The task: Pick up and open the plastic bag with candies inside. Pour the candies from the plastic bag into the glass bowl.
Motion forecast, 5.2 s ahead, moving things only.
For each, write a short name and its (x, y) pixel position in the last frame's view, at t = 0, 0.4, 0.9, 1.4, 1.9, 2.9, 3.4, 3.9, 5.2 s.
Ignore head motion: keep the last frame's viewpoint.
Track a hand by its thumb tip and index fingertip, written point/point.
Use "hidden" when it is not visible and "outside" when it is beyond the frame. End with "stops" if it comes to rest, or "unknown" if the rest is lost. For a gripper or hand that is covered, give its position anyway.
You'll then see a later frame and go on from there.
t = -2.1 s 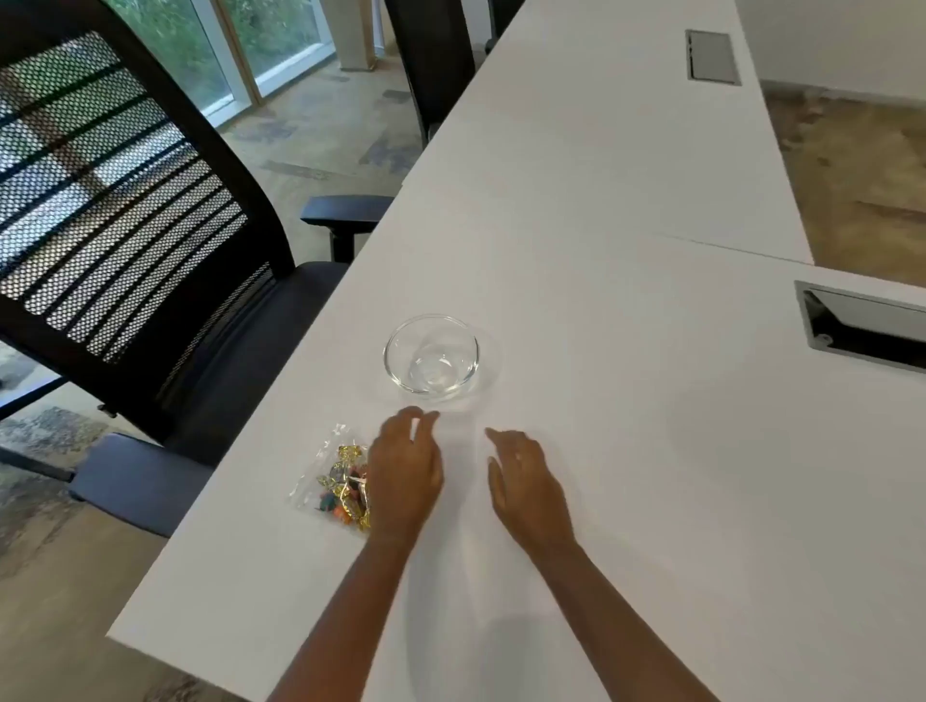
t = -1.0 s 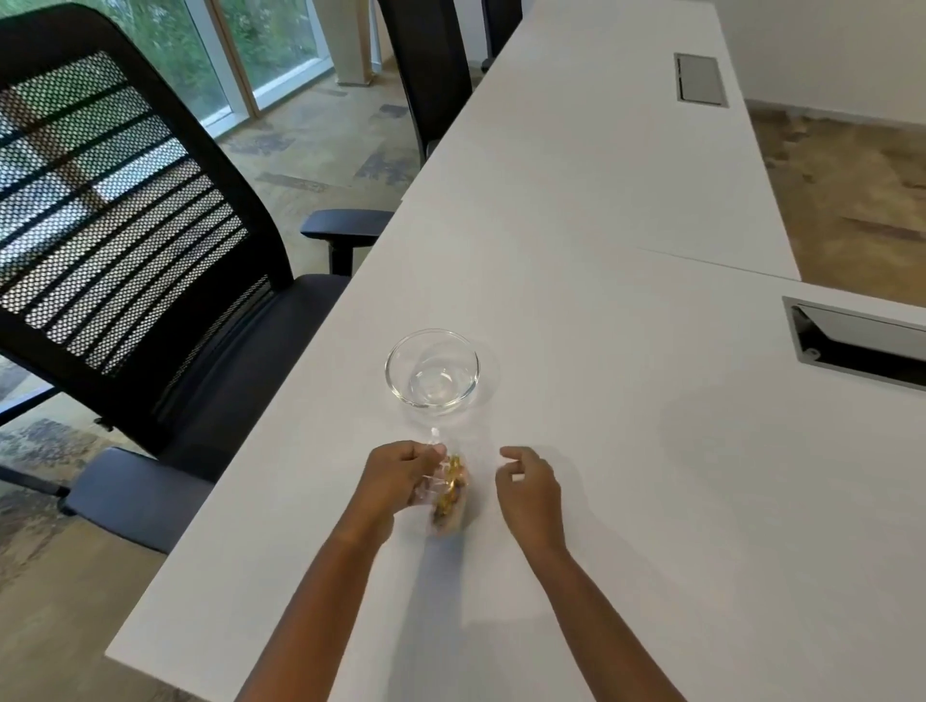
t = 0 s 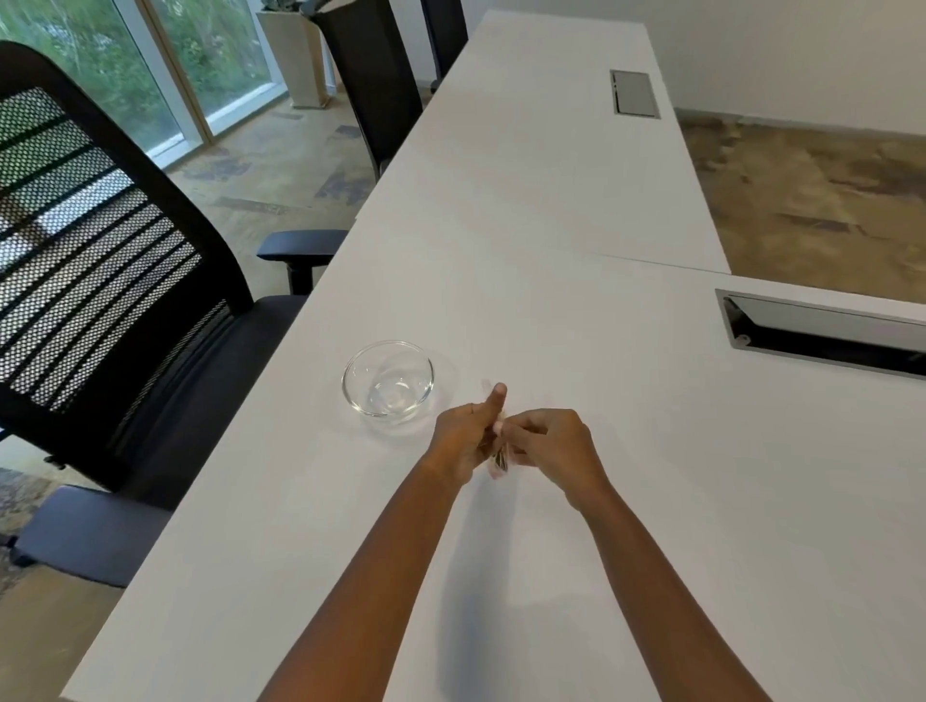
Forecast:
clear plastic bag: (499, 446) (508, 443) (513, 456) (514, 460) (518, 453) (528, 438) (531, 423) (540, 412) (443, 352)
bunch of wrapped candies: (499, 457) (508, 456) (512, 470) (515, 476) (513, 470) (523, 457) (526, 422) (536, 417) (446, 353)
left hand: (503, 383)/(499, 418) (500, 389)/(507, 425) (517, 415)/(522, 439) (513, 422)/(519, 434) (518, 421)/(532, 421) (523, 413)/(531, 426) (496, 391)/(504, 397) (521, 368)/(530, 373) (342, 380)/(344, 377)
right hand: (496, 424)/(494, 434) (515, 430)/(505, 447) (525, 437)/(523, 456) (520, 427)/(512, 426) (532, 418)/(528, 427) (537, 416)/(534, 429) (571, 421)/(574, 421) (576, 401)/(537, 408) (469, 328)/(450, 323)

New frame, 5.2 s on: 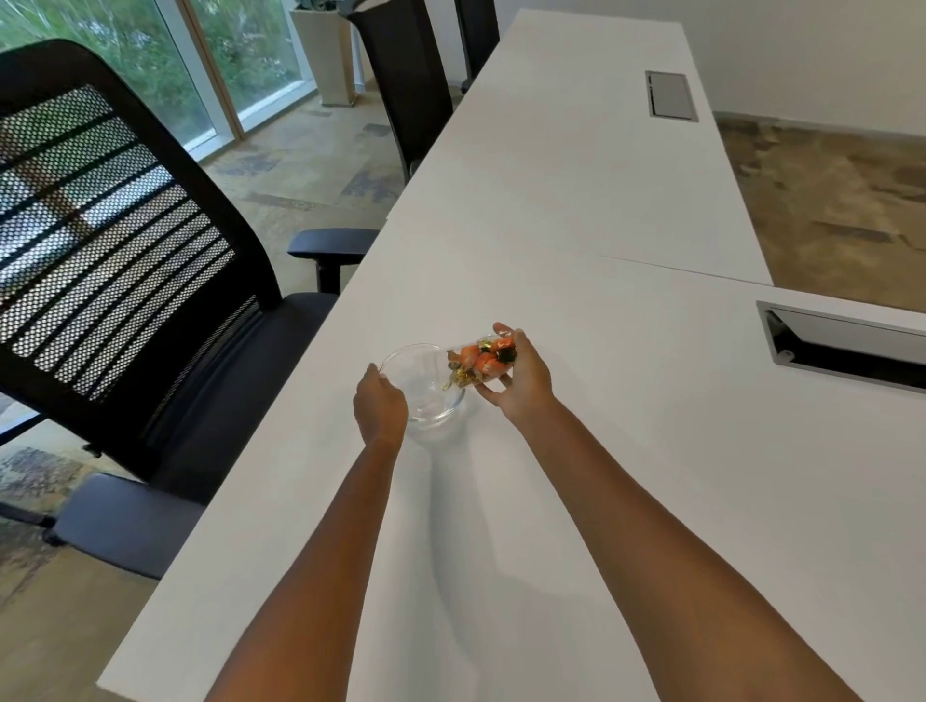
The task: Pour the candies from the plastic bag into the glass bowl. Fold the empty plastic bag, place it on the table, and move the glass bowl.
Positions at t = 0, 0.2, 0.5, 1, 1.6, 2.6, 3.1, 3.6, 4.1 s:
clear plastic bag: (480, 360) (457, 360) (436, 362) (415, 359) (427, 352) (441, 345) (454, 369) (432, 419) (433, 453)
bunch of wrapped candies: (480, 360) (460, 361) (433, 380) (424, 396) stops
left hand: (374, 383)/(375, 380) (369, 403)/(388, 396) (370, 397)/(386, 383) (383, 386)/(377, 370) (373, 389)/(369, 371) (370, 380)/(364, 363) (428, 383)/(421, 371) (385, 414)/(400, 415) (391, 434)/(414, 440)
right hand: (505, 335)/(486, 329) (484, 329)/(463, 321) (453, 314)/(430, 318) (424, 301)/(409, 297) (446, 302)/(434, 291) (494, 299)/(480, 288) (515, 390)/(492, 382) (483, 436)/(476, 431) (458, 449)/(450, 456)

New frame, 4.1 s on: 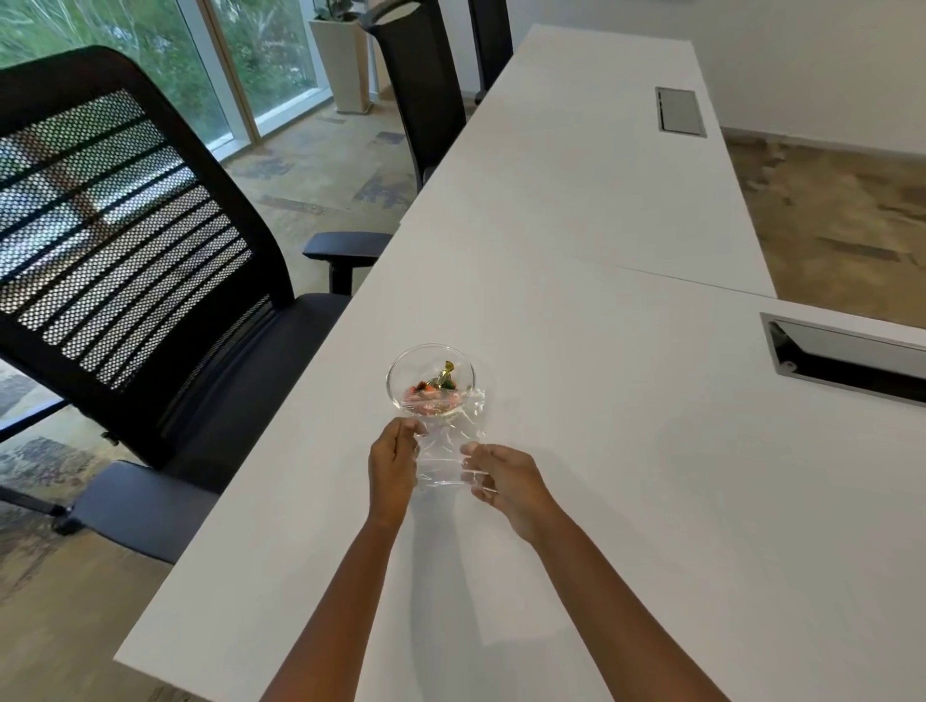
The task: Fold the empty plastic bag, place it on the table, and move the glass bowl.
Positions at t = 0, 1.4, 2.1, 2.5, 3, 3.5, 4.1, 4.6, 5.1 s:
clear plastic bag: (446, 444) (402, 498) stops
small glass bowl: (431, 384) (431, 384) (432, 382) (433, 384) (502, 376) (620, 376) (661, 414) (651, 432) (651, 437)
bunch of wrapped candies: (434, 394) (434, 394) (434, 395) (435, 397) (507, 390) (627, 391) (667, 429) (654, 447) (653, 453)
left hand: (403, 429)/(424, 435) (355, 467)/(357, 468) (381, 370)/(390, 372) (389, 371)/(401, 369) (446, 363)/(466, 362) (573, 345)/(585, 336) (617, 388)/(631, 379) (611, 404)/(620, 395) (611, 411)/(623, 400)
right hand: (467, 445)/(459, 451) (429, 490)/(444, 493) (479, 377)/(455, 388) (466, 380)/(457, 373) (543, 367)/(532, 348) (668, 366)/(656, 343) (708, 411)/(694, 388) (697, 428)/(682, 406) (696, 433)/(680, 410)

